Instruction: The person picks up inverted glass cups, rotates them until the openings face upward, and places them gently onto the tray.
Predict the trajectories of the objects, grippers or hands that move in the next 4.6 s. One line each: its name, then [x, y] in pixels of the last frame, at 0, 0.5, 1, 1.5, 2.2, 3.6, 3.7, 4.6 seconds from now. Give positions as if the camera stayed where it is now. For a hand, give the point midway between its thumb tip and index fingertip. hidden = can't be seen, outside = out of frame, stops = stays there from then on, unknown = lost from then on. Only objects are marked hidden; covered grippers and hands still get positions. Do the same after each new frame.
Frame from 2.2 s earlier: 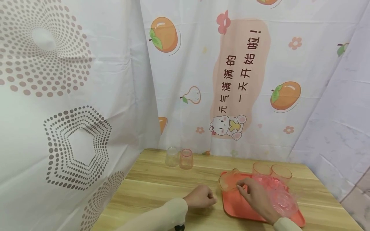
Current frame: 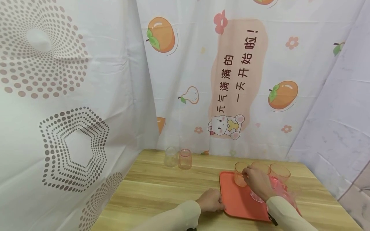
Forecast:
left hand: [222, 212] [222, 212] [222, 212] [221, 211] [221, 211] [189, 163] [187, 160] [187, 158]
right hand: [244, 178] [243, 177] [242, 177] [237, 191] [230, 216] [230, 221] stops

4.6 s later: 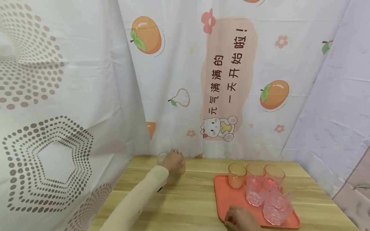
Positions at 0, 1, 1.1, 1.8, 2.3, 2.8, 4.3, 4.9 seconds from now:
pink glass cup: [179, 164] [180, 164] [180, 165] [178, 170] [177, 175] [181, 179] [189, 197] [197, 199]
left hand: [179, 163] [180, 166] [179, 166] [181, 165] [180, 170] [184, 175] [191, 192] [195, 194]
right hand: [225, 228] [225, 229] [225, 229] [225, 229] [225, 229] [226, 229] [224, 229] [216, 220]

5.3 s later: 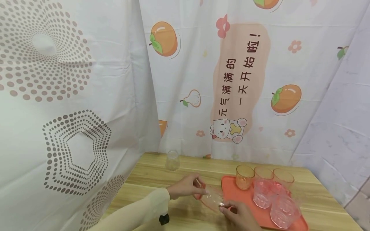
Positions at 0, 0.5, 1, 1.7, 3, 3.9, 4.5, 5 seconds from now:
pink glass cup: [209, 196] [212, 195] [219, 191] [234, 184] [232, 185] stops
left hand: [204, 192] [204, 192] [206, 201] [216, 214] [222, 218] stops
right hand: [219, 211] [222, 204] [227, 201] [239, 194] [234, 192] [232, 190] [232, 200] [232, 221]

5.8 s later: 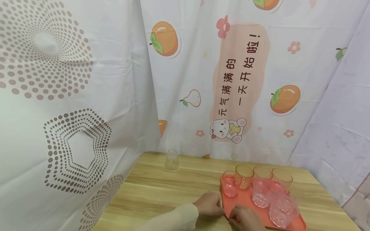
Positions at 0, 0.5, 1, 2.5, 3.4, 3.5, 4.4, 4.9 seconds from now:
clear glass cup: [172, 160] [172, 160] [172, 160] [173, 159] [173, 158] [173, 158] [171, 163] [173, 169]
left hand: [220, 215] [210, 201] [193, 175] [173, 158] [173, 156] [173, 157] [171, 161] [173, 165]

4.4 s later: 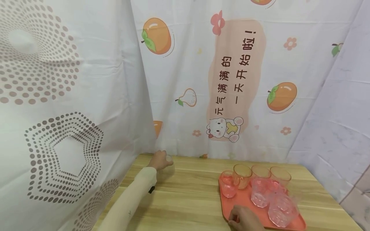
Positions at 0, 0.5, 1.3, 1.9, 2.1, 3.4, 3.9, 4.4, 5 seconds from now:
clear glass cup: [168, 165] [169, 172] [180, 184] [185, 190] [187, 194] [207, 205] [209, 205] [217, 201] [233, 205]
left hand: [167, 163] [169, 167] [181, 178] [187, 185] [190, 188] [202, 198] [200, 203] [203, 210] [212, 216]
right hand: [229, 227] [230, 228] [230, 229] [231, 229] [231, 228] [219, 219] [222, 214] [227, 211] [240, 215]

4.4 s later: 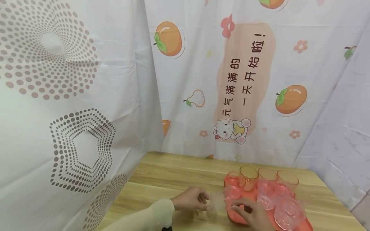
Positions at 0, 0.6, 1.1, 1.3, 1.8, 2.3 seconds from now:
clear glass cup: [223, 200] [238, 204] [244, 207] [246, 208] [249, 207] [251, 206]
left hand: [208, 208] [217, 214] [225, 218] [226, 220] stops
right hand: [232, 210] [244, 214] [250, 218] [251, 218] [253, 217] [254, 215]

